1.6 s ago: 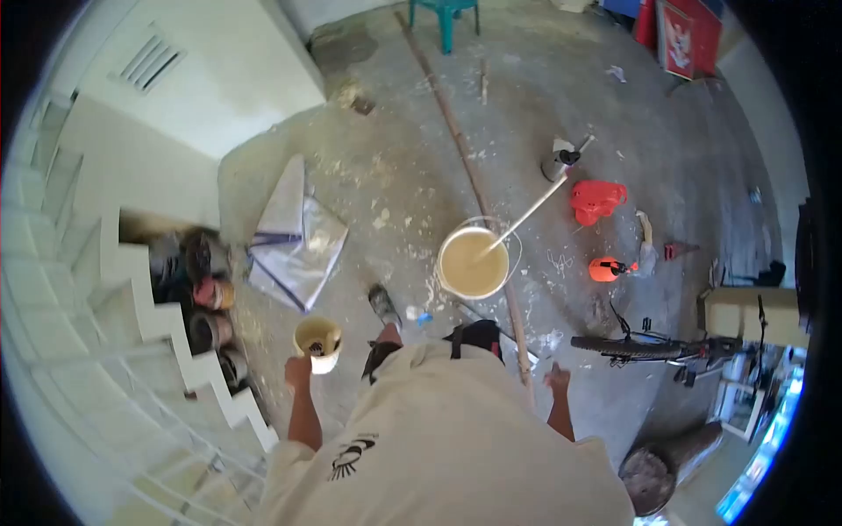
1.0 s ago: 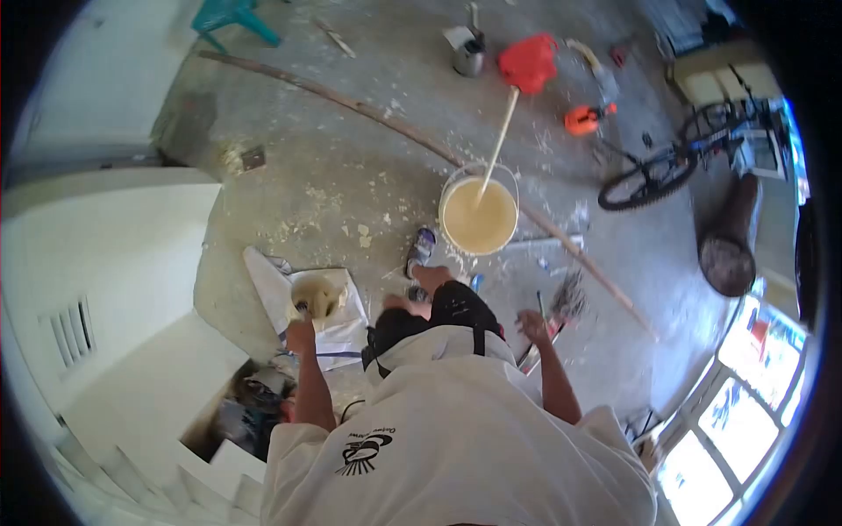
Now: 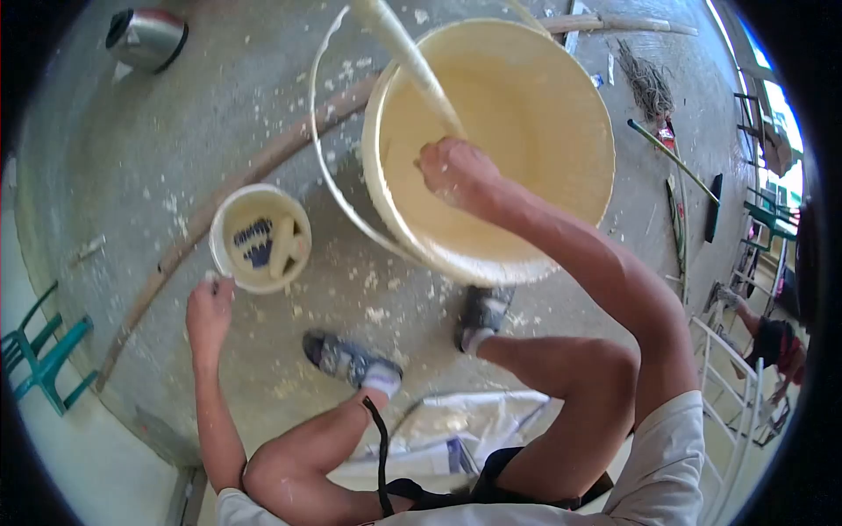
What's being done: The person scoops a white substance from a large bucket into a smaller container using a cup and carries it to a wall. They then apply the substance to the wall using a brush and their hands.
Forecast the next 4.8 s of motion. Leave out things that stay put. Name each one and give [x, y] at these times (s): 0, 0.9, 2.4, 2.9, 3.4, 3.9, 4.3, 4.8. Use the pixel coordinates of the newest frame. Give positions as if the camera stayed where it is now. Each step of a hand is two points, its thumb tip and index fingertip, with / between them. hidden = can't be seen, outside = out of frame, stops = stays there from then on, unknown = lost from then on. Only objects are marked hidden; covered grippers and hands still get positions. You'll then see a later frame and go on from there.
small paint-covered bucket: [261, 238] [261, 238] [332, 264] [357, 282] [402, 285] [414, 273] stops
paint-coated plastic cup: hidden hidden [430, 168] [432, 190] [492, 198] [523, 212] [525, 248] [521, 252]
paintbrush with orange-tipped handle: [286, 246] [286, 246] [347, 278] [368, 294] [408, 301] stops
left hand: [228, 279]/[223, 292] [228, 274]/[222, 283] [303, 298]/[289, 297] [328, 314]/[306, 314] [372, 314]/[349, 308] [385, 293]/[363, 285] stops
right hand: [420, 161]/[431, 162] [410, 169]/[399, 161] [425, 172]/[436, 168] [456, 180]/[463, 169] [526, 185]/[531, 186] [566, 200]/[564, 197] [569, 237]/[567, 228] [565, 243]/[563, 233]

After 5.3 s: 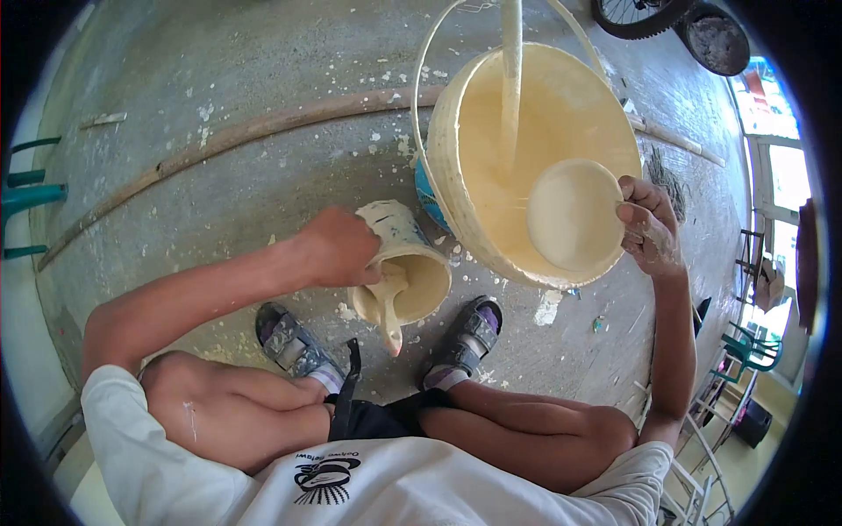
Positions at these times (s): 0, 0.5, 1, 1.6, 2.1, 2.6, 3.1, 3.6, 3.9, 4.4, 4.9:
small paint-covered bucket: [399, 270] [375, 298] [618, 134] [521, 106] [558, 132] [597, 108] [497, 53] [494, 38] [495, 43] [422, 47] [454, 55]
paint-coated plastic cup: [576, 216] [601, 190] [642, 165] [644, 153] [665, 154] [745, 114] [675, 29] outside outside hidden outside
paintbrush with orange-tipped handle: [388, 289] [372, 357] [607, 252] [510, 208] [548, 237] [592, 234] [588, 187] [534, 159] [509, 163] [492, 165] [460, 162]
left hand: [371, 272]/[354, 251] [199, 282]/[164, 242] outside/[323, 0] outside/[346, 18] outside/[357, 9] outside outside outside outside/[298, 15] outside/[277, 22] outside/[267, 25]
right hand: [624, 206]/[618, 210] [651, 185]/[644, 189] [676, 162]/[670, 171] [689, 157]/[682, 166] [714, 158]/[693, 157] unknown

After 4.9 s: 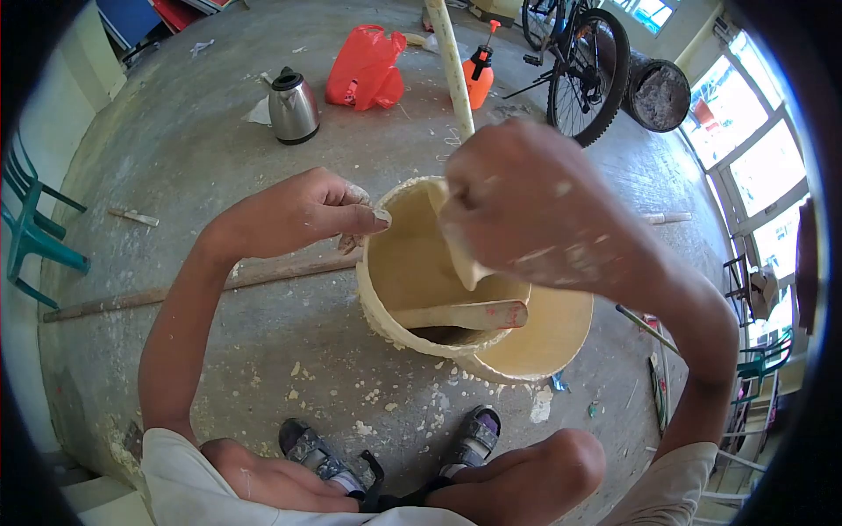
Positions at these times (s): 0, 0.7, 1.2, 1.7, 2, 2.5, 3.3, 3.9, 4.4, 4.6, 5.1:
small paint-covered bucket: [439, 268] [438, 268] [440, 269] [427, 268] [416, 268] [416, 268] [443, 267] [418, 271] [410, 273] stops
paint-coated plastic cup: [458, 243] [554, 217] [563, 258] [485, 338] [484, 340] [479, 347] [603, 245] [506, 231] [470, 239] [465, 243] [460, 245]
paintbrush with orange-tipped handle: [445, 316] [436, 317] [434, 317] [434, 313] [411, 318] [416, 318] [452, 315] [450, 316] stops
left hand: [377, 227]/[351, 242] [376, 224]/[335, 248] [371, 221]/[352, 240] [360, 219]/[350, 222] [350, 218]/[345, 206] [347, 217]/[341, 205] [386, 218]/[367, 235] [386, 219]/[349, 239] stops
right hand: [472, 211]/[494, 205] [594, 202]/[597, 216] [594, 251]/[594, 264] [503, 328]/[509, 334] [482, 327]/[487, 335] [472, 337]/[479, 340] [642, 233]/[643, 245] [538, 186]/[560, 209] [494, 202]/[517, 207] [486, 205]/[508, 210] [480, 205]/[504, 212]

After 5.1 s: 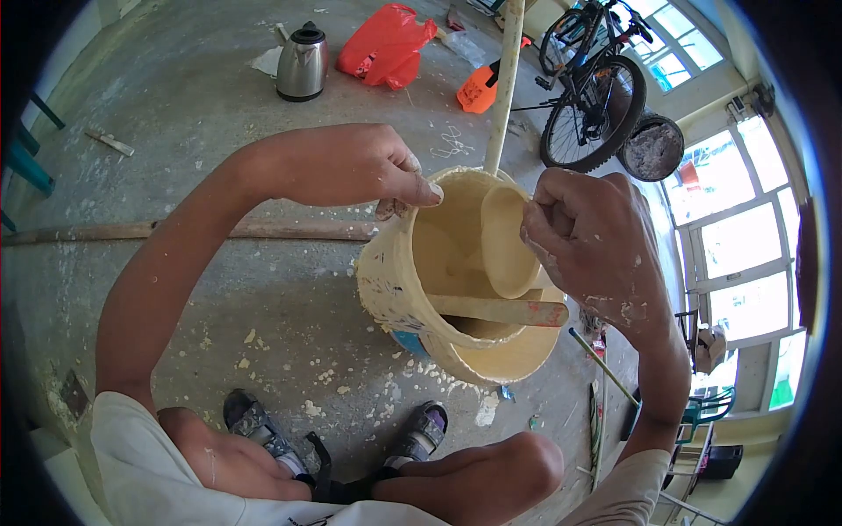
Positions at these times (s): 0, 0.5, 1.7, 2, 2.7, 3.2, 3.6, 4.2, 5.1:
small paint-covered bucket: [451, 259] [449, 259] [437, 260] [432, 261] [436, 261] [438, 259] [442, 262] [431, 264] [443, 258]
paint-coated plastic cup: [509, 241] [504, 243] [461, 235] [450, 236] [457, 237] [525, 223] [544, 223] [468, 237] [570, 264]
paintbrush with orange-tipped handle: [479, 309] [478, 309] [473, 308] [471, 306] [476, 307] [473, 307] [475, 307] [468, 307] [458, 303]
left hand: [441, 193]/[387, 210] [437, 196]/[385, 208] [431, 196]/[382, 206] [436, 192]/[382, 208] [436, 195]/[386, 205] [436, 195]/[382, 210] [436, 198]/[384, 211] [424, 195]/[379, 207] [404, 195]/[362, 209]
right hand: [540, 209]/[557, 222] [529, 217]/[543, 227] [486, 202]/[512, 213] [466, 213]/[494, 226] [477, 209]/[501, 224] [571, 194]/[581, 214] [605, 191]/[602, 211] [489, 213]/[510, 223] [600, 259]/[596, 278]

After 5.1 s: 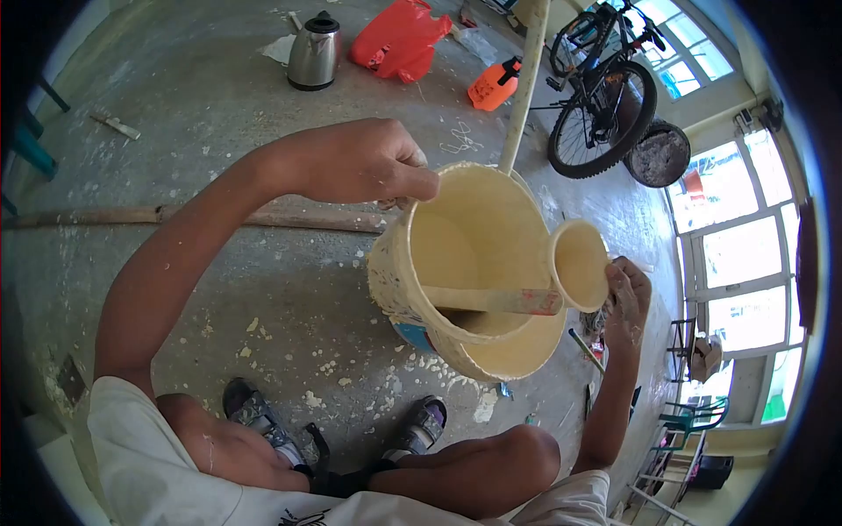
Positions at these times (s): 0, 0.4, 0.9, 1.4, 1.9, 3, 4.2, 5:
small paint-covered bucket: [463, 254] [478, 254] [518, 263] [788, 179] hidden [751, 191] [716, 150] [690, 107]
paint-coated plastic cup: [580, 266] [559, 290] [574, 301] [588, 312] [588, 312] hidden hidden hidden
paintbrush with orange-tipped handle: [476, 300] [472, 298] [521, 302] hidden hidden [750, 198] [718, 154] [691, 110]
left hand: [428, 190]/[384, 202] [427, 192]/[387, 197] [482, 218]/[447, 209] unknown
right hand: [610, 262]/[605, 281] [584, 285]/[582, 300] [508, 319]/[515, 321] outside [706, 502]/[694, 510] [735, 303]/[732, 307] [718, 218]/[718, 220] [692, 157]/[690, 159]

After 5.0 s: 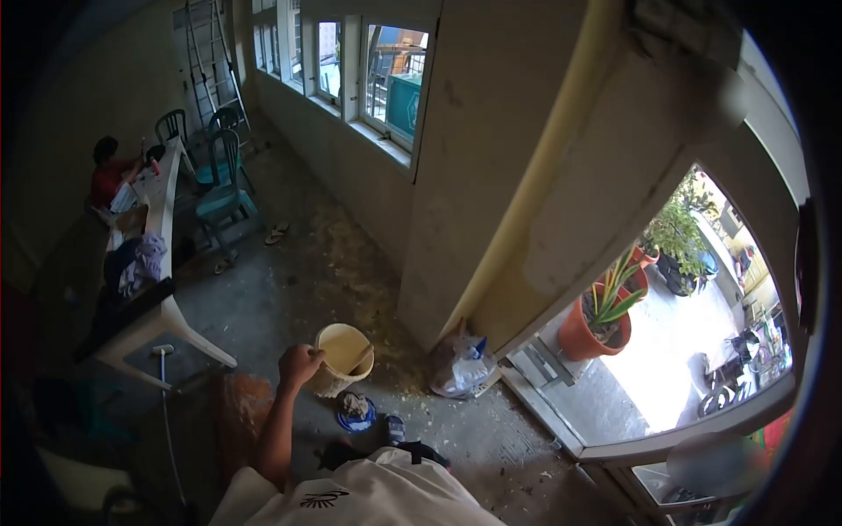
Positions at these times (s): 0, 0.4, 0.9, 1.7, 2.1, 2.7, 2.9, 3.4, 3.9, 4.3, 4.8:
small paint-covered bucket: [341, 358] [326, 244] [316, 173] [298, 131] [291, 123] [303, 114] [301, 116] [294, 147] [298, 177] [304, 184] [306, 185]
paintbrush with orange-tipped handle: [359, 359] [342, 243] [321, 176] [305, 131] [296, 123] [301, 116] [298, 117] [290, 148] [295, 177] [302, 185] [304, 182]
left hand: [322, 355]/[313, 359] [314, 238]/[306, 245] [307, 173]/[302, 177] [294, 129]/[290, 135] [289, 122]/[285, 125] [299, 112]/[297, 114] [298, 113]/[297, 115] [293, 142]/[293, 142] [298, 172]/[298, 171] [305, 177]/[306, 177] [307, 178]/[308, 180]
right hand: [476, 484]/[475, 485] [437, 299]/[441, 298] [353, 276]/[360, 284] [341, 180]/[346, 183] [313, 167]/[316, 170] [301, 140]/[303, 142] [279, 141]/[282, 146] [261, 153]/[262, 156] [264, 181]/[266, 183] [291, 186]/[293, 189] [298, 181]/[302, 181]

